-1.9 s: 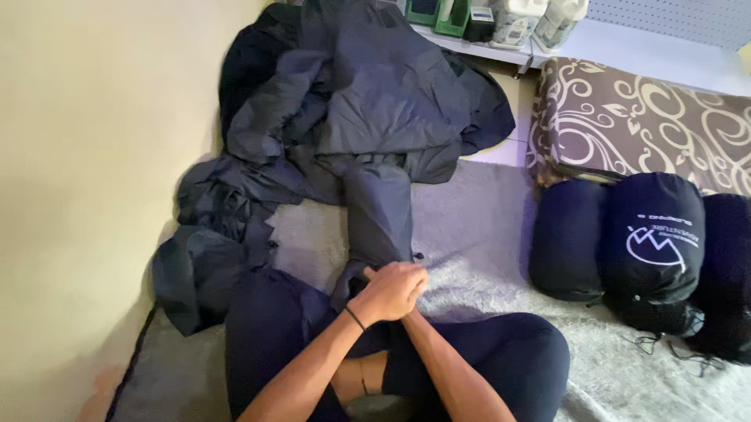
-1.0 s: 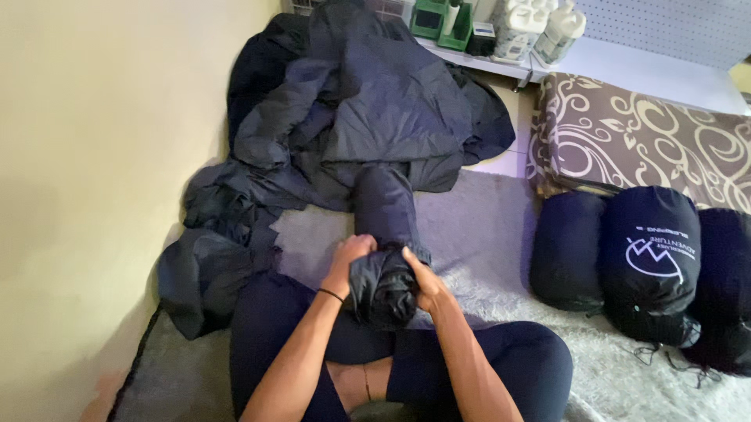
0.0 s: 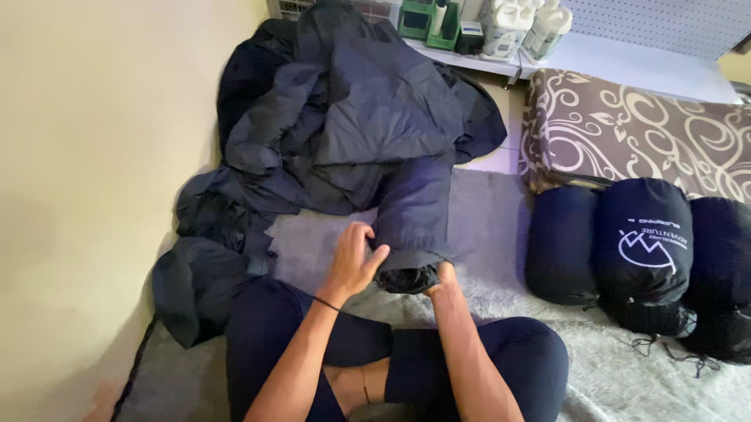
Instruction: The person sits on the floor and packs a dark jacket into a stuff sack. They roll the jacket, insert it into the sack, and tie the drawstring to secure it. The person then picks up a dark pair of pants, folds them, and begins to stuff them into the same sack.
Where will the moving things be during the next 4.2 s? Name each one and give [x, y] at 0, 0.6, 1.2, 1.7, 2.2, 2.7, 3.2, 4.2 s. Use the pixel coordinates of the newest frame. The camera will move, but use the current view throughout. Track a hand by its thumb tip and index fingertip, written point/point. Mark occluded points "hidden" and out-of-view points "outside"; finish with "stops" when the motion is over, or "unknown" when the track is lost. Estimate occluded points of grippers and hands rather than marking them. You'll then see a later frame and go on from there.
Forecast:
dark gray drawstring stuff sack: [414, 215] [405, 220] [420, 216] [438, 213] [421, 187] [396, 195] [404, 200] [405, 236]
rolled dark jacket: [407, 278] [410, 273] [432, 260] [411, 273] hidden hidden hidden [406, 215]
left hand: [389, 251]/[373, 242] [373, 244]/[371, 232] [396, 258]/[398, 272] [400, 304]/[399, 302] [408, 270]/[410, 267] [411, 266]/[383, 257] [411, 281]/[386, 251] [389, 225]/[369, 229]
right hand: [401, 260]/[409, 269] [469, 281]/[466, 284] [445, 245]/[443, 247] [434, 234]/[437, 245] [419, 237]/[434, 238] [392, 259]/[412, 262] [427, 273]/[432, 227] [439, 237]/[439, 238]

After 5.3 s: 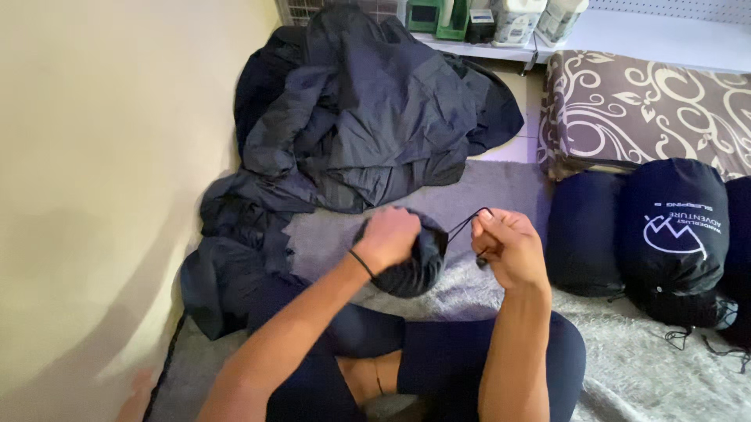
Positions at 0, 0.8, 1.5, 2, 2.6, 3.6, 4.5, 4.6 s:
dark gray drawstring stuff sack: [408, 258] [429, 249] [402, 194] [409, 197] stops
left hand: [412, 245]/[408, 238] [448, 277]/[426, 213] [401, 262]/[391, 243] [411, 265]/[413, 263] [410, 261]/[408, 276] [419, 274]/[409, 295] [419, 288]/[412, 307] [414, 292]/[405, 303]
right hand: [484, 218]/[474, 236] [524, 272]/[516, 301] [436, 272]/[451, 285] [411, 276]/[414, 277] [411, 254]/[430, 243] [396, 259]/[405, 281] [403, 262]/[404, 271] [408, 257]/[401, 263]

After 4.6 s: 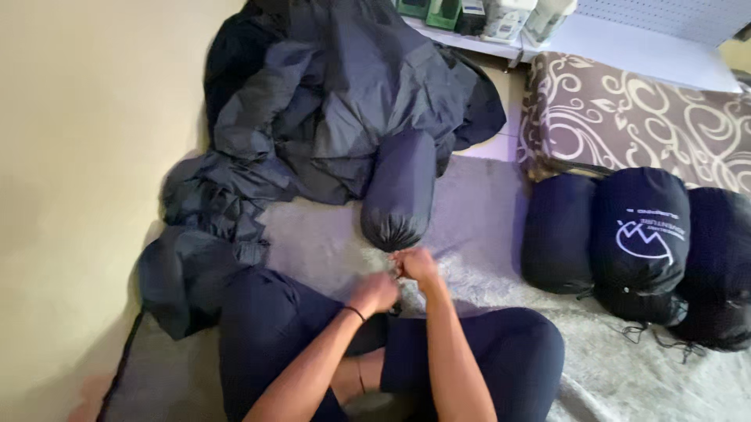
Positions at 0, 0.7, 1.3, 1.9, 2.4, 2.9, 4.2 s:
left hand: [397, 290]/[387, 300] [401, 249]/[405, 257] [398, 248]/[401, 256] [390, 250]/[395, 257] [387, 249]/[392, 257] [428, 252]/[427, 253] [405, 245]/[408, 268]
right hand: [393, 254]/[386, 260] [375, 270]/[379, 270] [445, 274]/[441, 292] [457, 273]/[450, 272] [421, 325]/[422, 330] [455, 281]/[478, 279] [431, 248]/[427, 244]

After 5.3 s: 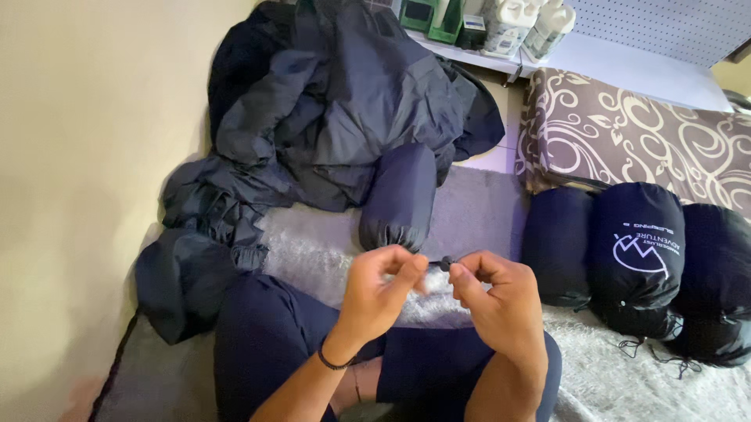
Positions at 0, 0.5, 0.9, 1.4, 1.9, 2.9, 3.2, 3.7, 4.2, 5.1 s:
left hand: [426, 264]/[424, 289] [443, 300]/[439, 295] [428, 286]/[432, 274] [409, 264]/[410, 260] [398, 259]/[399, 259] [393, 274]/[382, 286] [394, 279]/[385, 292] [391, 254]/[390, 263] [391, 254]/[396, 267] [381, 258]/[382, 263]
right hand: [456, 272]/[459, 295] [452, 293]/[460, 312] [458, 287]/[463, 308] [462, 288]/[475, 311] [440, 315]/[459, 326] [401, 255]/[399, 256] [400, 255]/[412, 261] [377, 265]/[368, 275] [381, 290]/[384, 280] [372, 301]/[382, 296]

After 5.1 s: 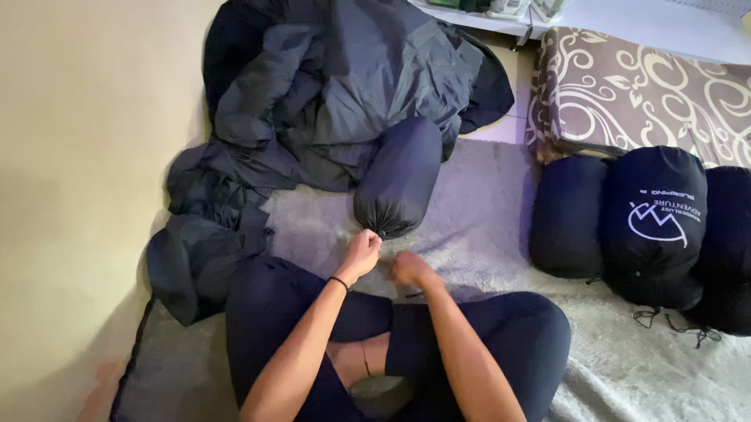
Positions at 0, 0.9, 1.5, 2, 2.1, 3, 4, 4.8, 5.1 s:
dark gray drawstring stuff sack: [398, 177] [413, 172] [414, 174] [409, 175] [409, 175] [414, 179] [412, 180] stops
left hand: [385, 238]/[386, 244] [404, 229]/[403, 227] [399, 222]/[403, 220] [387, 211]/[392, 211] [387, 212]/[392, 212] [397, 214]/[399, 213] [394, 227]/[394, 225] [401, 236]/[396, 235] [395, 243]/[388, 235]
right hand: [378, 281]/[388, 276] [405, 215]/[403, 220] [418, 215]/[412, 224] [429, 212]/[425, 217] [433, 210]/[429, 215] [411, 236]/[410, 230] [399, 220]/[392, 227] [395, 243]/[393, 248] [398, 250]/[395, 255]

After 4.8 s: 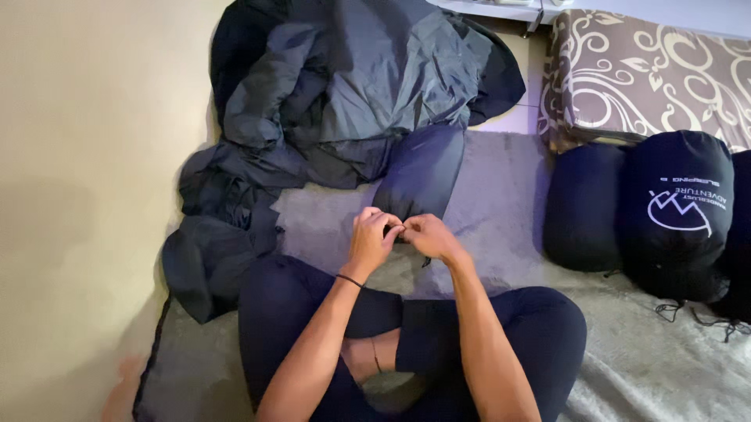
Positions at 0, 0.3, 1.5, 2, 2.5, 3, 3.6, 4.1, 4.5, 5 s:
dark gray drawstring stuff sack: [420, 178] [419, 178] [410, 178] [409, 177] [404, 179] [405, 182] [410, 203] [417, 181] [405, 227] [402, 220]
left hand: [408, 229]/[403, 228] [402, 237]/[395, 229] [400, 241]/[397, 239] [397, 221]/[392, 220] [382, 222]/[378, 222] [386, 221]/[383, 220] [392, 209]/[370, 200] [400, 214]/[375, 183] [409, 196]/[396, 176] [382, 209]/[368, 173]
right hand: [403, 237]/[401, 242] [405, 243]/[403, 248] [402, 241]/[389, 235] [390, 241]/[395, 245] [385, 249]/[381, 240] [380, 252]/[385, 244] [404, 262]/[405, 267] [442, 198]/[460, 180] [409, 201]/[426, 178] [431, 210]/[450, 180]

